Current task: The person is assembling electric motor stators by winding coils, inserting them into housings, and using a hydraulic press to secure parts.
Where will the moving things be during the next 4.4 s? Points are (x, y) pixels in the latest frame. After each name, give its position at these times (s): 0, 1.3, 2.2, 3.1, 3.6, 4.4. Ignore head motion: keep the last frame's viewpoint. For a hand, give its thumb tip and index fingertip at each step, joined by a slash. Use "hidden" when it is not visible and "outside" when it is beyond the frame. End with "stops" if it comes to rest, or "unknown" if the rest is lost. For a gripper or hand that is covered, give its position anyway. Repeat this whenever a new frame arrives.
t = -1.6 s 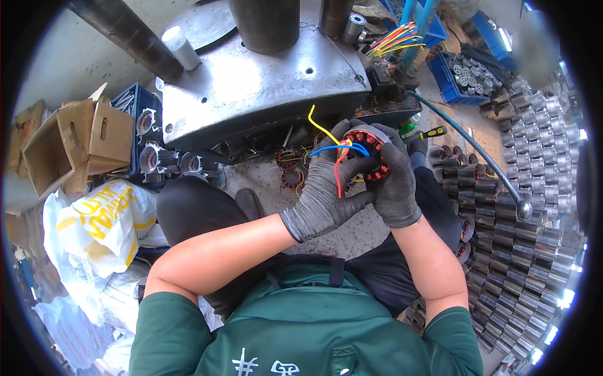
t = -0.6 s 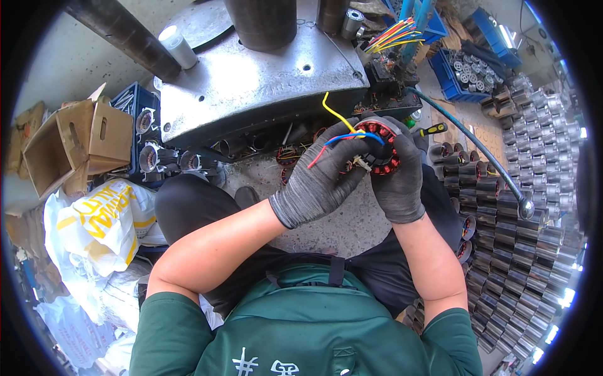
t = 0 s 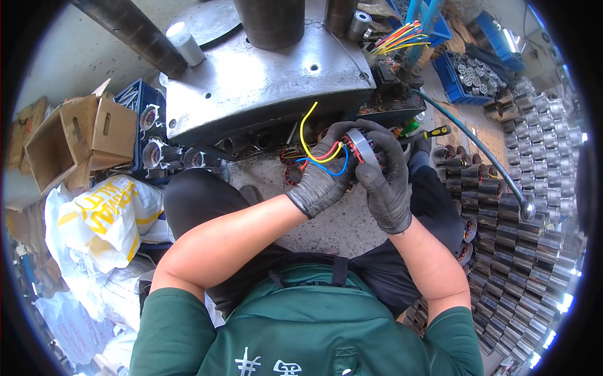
wound stator with yellow, red and blue leads: (361, 153) (359, 153) (375, 149) (370, 155) (378, 156) (364, 159)
left hand: (365, 154)/(359, 128) (349, 133)/(362, 128) (367, 179)/(378, 142) (368, 156)/(366, 120) (361, 158)/(371, 142) (355, 152)/(355, 131)
right hand: (359, 171)/(368, 135) (348, 173)/(365, 139) (387, 153)/(377, 128) (376, 167)/(372, 122) (397, 147)/(379, 121) (347, 183)/(365, 126)

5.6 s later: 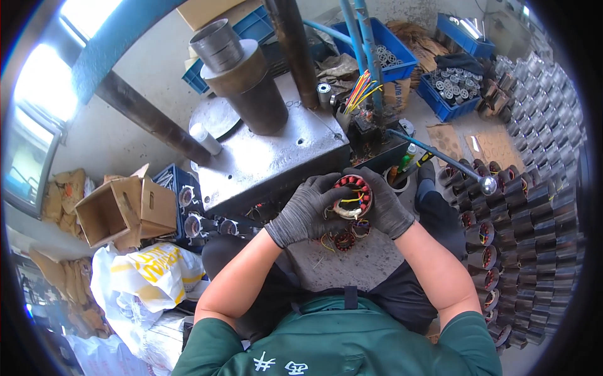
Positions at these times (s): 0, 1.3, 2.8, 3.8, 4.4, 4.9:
wound stator with yellow, red and blue leads: (351, 196) (207, 26) hidden hidden hidden hidden
left hand: (343, 226)/(352, 190) (213, 36)/(204, 37) (222, 266)/(221, 263) (282, 351)/(281, 349) (348, 342)/(344, 339) (327, 343)/(321, 338)
right hand: (364, 173)/(348, 170) (339, 173)/(331, 177) (374, 176)/(359, 171) (378, 215)/(373, 201) (402, 207)/(404, 217) (401, 202)/(398, 205)

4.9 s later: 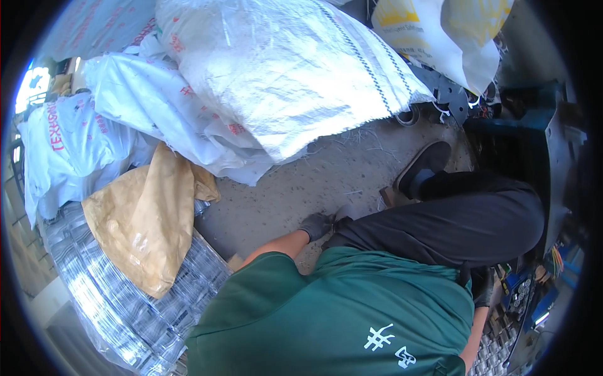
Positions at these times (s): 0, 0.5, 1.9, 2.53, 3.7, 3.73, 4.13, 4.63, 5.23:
long white woven sack: (171, 118) (203, 87) (233, 100) (240, 123) (271, 112) stops
gray-brown wrapping paper: hidden hidden hidden hidden hidden hidden (428, 146) (488, 136) (501, 138)
cylindrical steel motor housing: hidden hidden hidden hidden hidden hidden (425, 149) (486, 186) (486, 186)
left hand: (349, 211)/(350, 199) (249, 120)/(245, 117) (244, 84)/(231, 83) (334, 168)/(337, 158) (349, 163)/(347, 154) (357, 162)/(356, 153) (420, 138)/(421, 130) (430, 139)/(428, 129) (317, 137)/(333, 123)
right hand: (489, 287)/(486, 280) (499, 264)/(507, 254) (495, 269)/(501, 258) (496, 277)/(501, 267) (492, 284)/(497, 276) (492, 284)/(498, 275) (548, 257)/(557, 245) (513, 130)/(511, 104) (522, 131)/(521, 109)

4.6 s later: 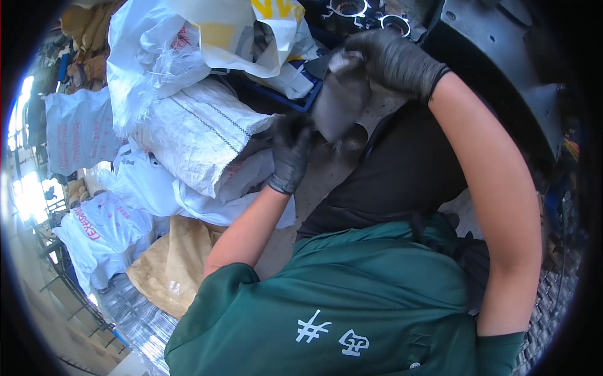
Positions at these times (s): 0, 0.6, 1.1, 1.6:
gray-brown wrapping paper: (341, 96) (355, 85) (350, 86) (354, 100)
left hand: (314, 135)/(311, 128) (266, 182)/(275, 163) (289, 178)/(295, 172) (302, 119)/(300, 115)
right hand: (359, 68)/(342, 51) (367, 59)/(357, 43) (374, 64)/(349, 41) (358, 77)/(346, 57)

